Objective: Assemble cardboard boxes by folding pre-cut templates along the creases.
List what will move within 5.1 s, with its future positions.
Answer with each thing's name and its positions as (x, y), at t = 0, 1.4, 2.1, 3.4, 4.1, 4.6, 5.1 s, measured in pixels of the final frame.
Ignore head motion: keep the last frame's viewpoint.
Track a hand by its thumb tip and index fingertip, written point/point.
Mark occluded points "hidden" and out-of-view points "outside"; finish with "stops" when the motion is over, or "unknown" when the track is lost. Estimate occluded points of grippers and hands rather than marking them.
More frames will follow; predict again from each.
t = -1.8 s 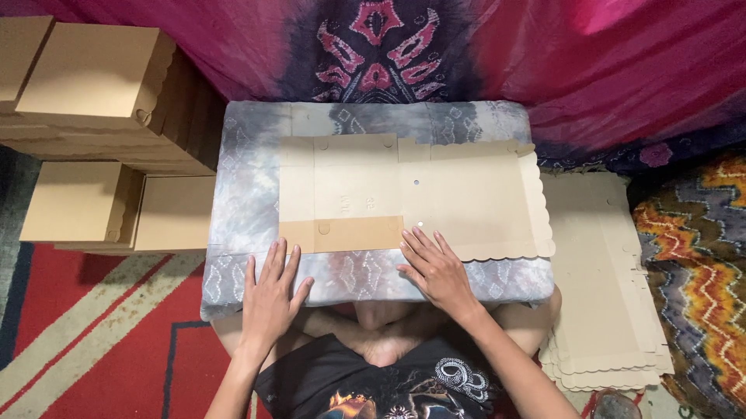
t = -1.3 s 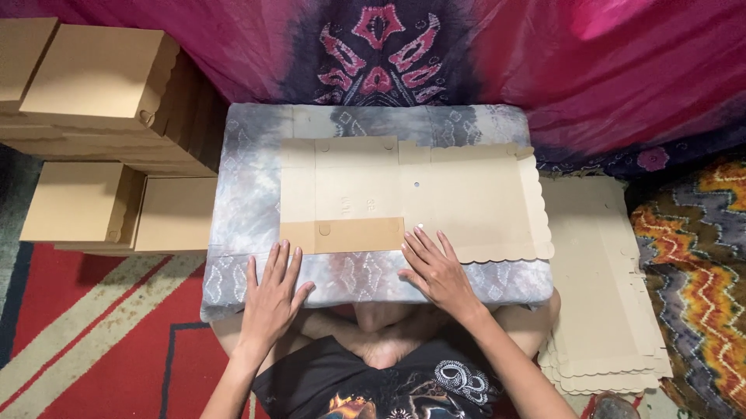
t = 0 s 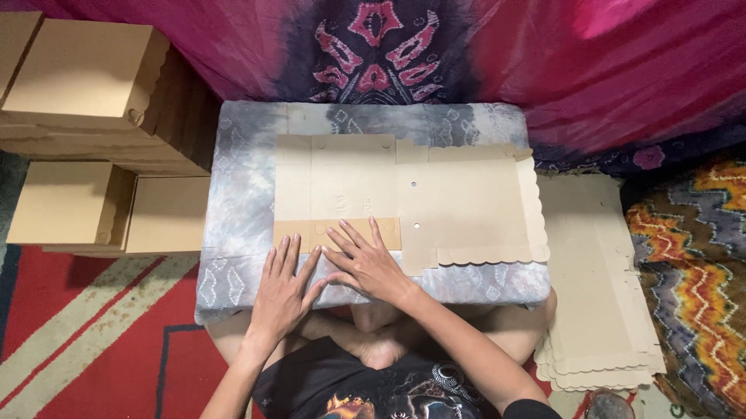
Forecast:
left hand: (328, 283)/(322, 249) (326, 278)/(322, 247) (324, 275)/(319, 249) (317, 277)/(317, 252) (302, 272)/(298, 251) (304, 274)/(299, 251) (328, 285)/(316, 249)
right hand: (325, 282)/(321, 251) (394, 266)/(394, 247) (372, 264)/(373, 249) (343, 276)/(340, 250) (389, 264)/(389, 248) (386, 268)/(388, 250) (341, 277)/(338, 251)

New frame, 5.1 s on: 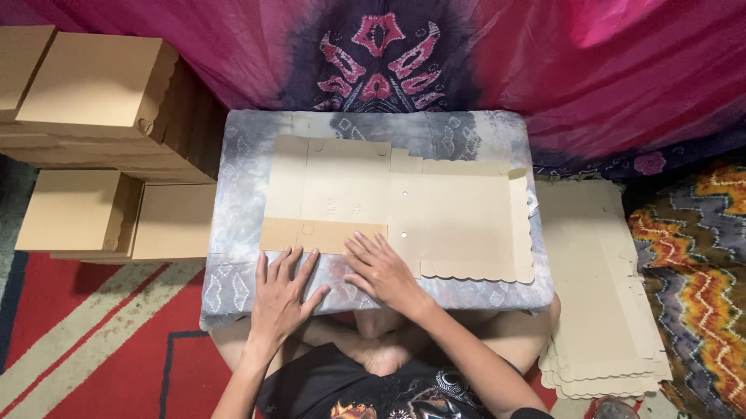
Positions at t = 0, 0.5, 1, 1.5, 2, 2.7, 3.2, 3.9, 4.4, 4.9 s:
flat die-cut cardboard box template: (399, 209) (392, 209) (399, 207) (403, 208) (397, 206) (382, 211) stops
left hand: (330, 288)/(318, 252) (330, 290)/(314, 253) (325, 283)/(309, 249) (293, 255)/(271, 230) (271, 245)/(260, 231) (301, 263)/(290, 240) (340, 266)/(314, 235) (384, 293)/(385, 261) (389, 305)/(385, 263) (395, 319)/(382, 263)
right hand: (343, 280)/(339, 254) (317, 286)/(310, 254) (355, 283)/(352, 252) (402, 286)/(401, 253) (414, 256)/(410, 248) (398, 261)/(397, 247) (379, 279)/(379, 255) (381, 296)/(380, 263) (402, 291)/(401, 265) (390, 290)/(388, 261)

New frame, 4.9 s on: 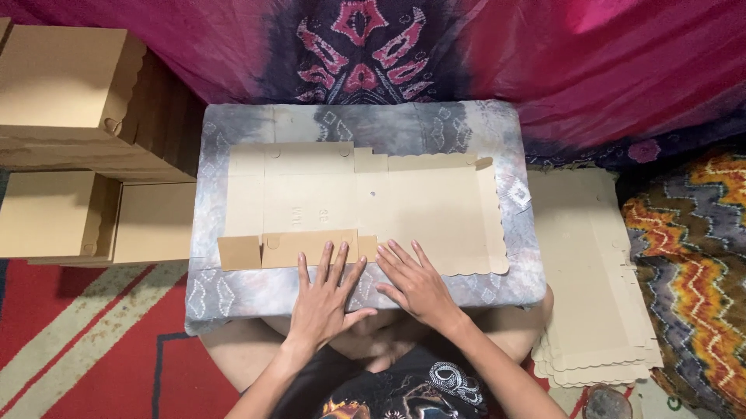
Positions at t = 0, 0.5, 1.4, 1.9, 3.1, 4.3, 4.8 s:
left hand: (380, 315)/(366, 259) (377, 311)/(364, 255) (348, 302)/(331, 255) (297, 300)/(278, 258) (275, 296)/(262, 258) (320, 298)/(313, 254) (308, 300)/(298, 258)
right hand: (375, 287)/(372, 256) (366, 294)/(363, 256) (386, 285)/(384, 256) (388, 282)/(384, 257) (348, 291)/(353, 254) (325, 294)/(322, 258) (365, 293)/(362, 259)

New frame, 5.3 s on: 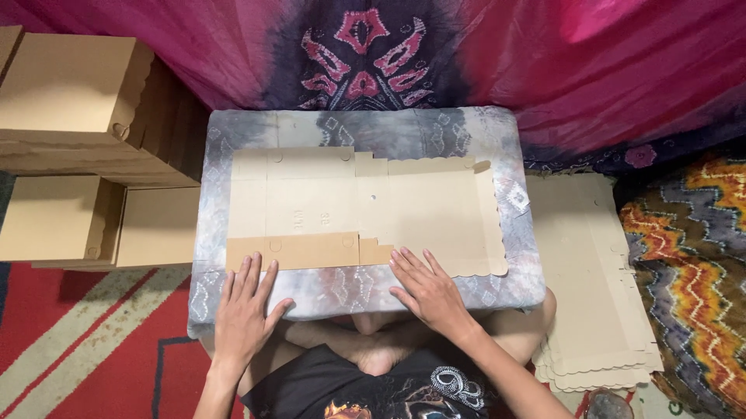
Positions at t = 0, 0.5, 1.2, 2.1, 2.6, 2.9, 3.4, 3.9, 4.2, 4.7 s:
flat die-cut cardboard box template: (366, 212) (363, 213) (366, 213) (346, 221) (335, 225) stops
left hand: (291, 302)/(275, 261) (274, 292)/(243, 258) (301, 276)/(285, 247) (251, 260)/(253, 247) (293, 272)/(270, 239) (342, 293)/(321, 251) (349, 281)/(321, 247) (378, 306)/(360, 257) (380, 313)/(371, 266) (382, 322)/(378, 273)
right hand: (390, 291)/(388, 262) (430, 283)/(417, 265) (433, 263)/(428, 249) (430, 278)/(415, 261) (414, 280)/(404, 262) (392, 300)/(397, 264) (383, 308)/(387, 268) (382, 307)/(382, 274) stops

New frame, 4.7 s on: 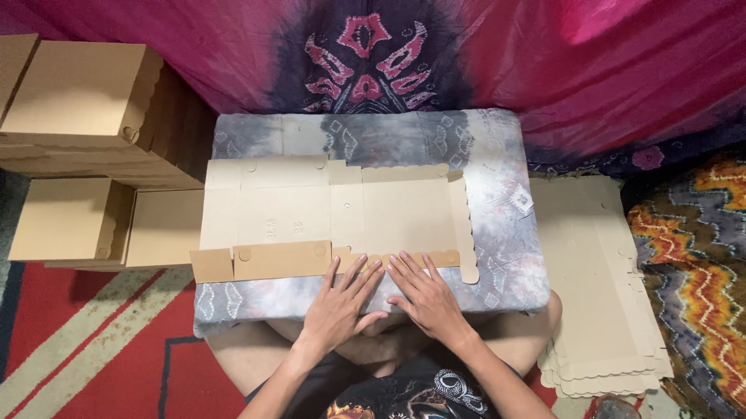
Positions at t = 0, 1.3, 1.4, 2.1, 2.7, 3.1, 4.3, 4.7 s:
left hand: (388, 316)/(384, 267) (388, 316)/(384, 268) (390, 317)/(386, 269) (397, 314)/(391, 267) (383, 319)/(380, 271) (372, 317)/(372, 271) (387, 317)/(385, 263) (379, 319)/(372, 267)
right hand: (387, 300)/(385, 264) (420, 302)/(419, 270) (406, 303)/(406, 271) (409, 295)/(408, 267) (442, 292)/(443, 267) (446, 290)/(447, 268) (391, 294)/(389, 266) (414, 294)/(412, 268)

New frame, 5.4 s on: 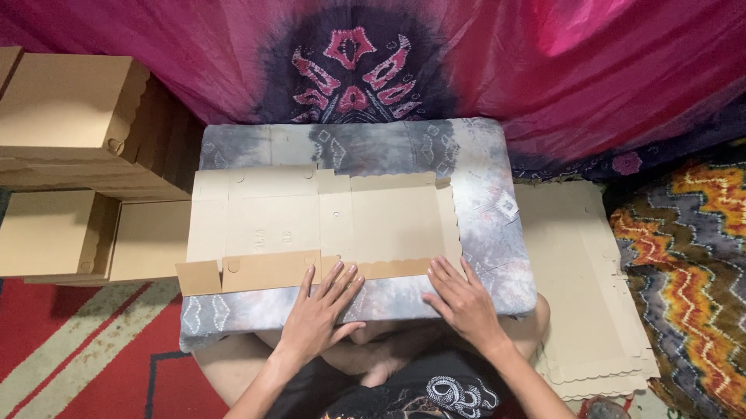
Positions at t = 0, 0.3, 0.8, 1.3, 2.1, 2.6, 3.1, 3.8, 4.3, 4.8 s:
flat die-cut cardboard box template: (324, 226) (323, 228) (326, 230) (323, 229) (324, 223) (324, 217) (341, 223) (350, 220) stops
left hand: (366, 325)/(364, 277) (370, 326)/(370, 276) (370, 324)/(374, 276) (355, 325)/(358, 276) (322, 322)/(312, 270) (325, 287)/(306, 251) (322, 279)/(325, 270) (325, 284)/(299, 247) (406, 355)/(386, 336) (405, 342)/(390, 338)
right hand: (422, 299)/(425, 272) (393, 304)/(395, 277) (380, 304)/(377, 277) (405, 298)/(402, 275) (438, 285)/(437, 260) (448, 233)/(459, 211) (458, 266)/(457, 255) (425, 313)/(422, 309) (432, 304)/(439, 277) (443, 290)/(443, 265)

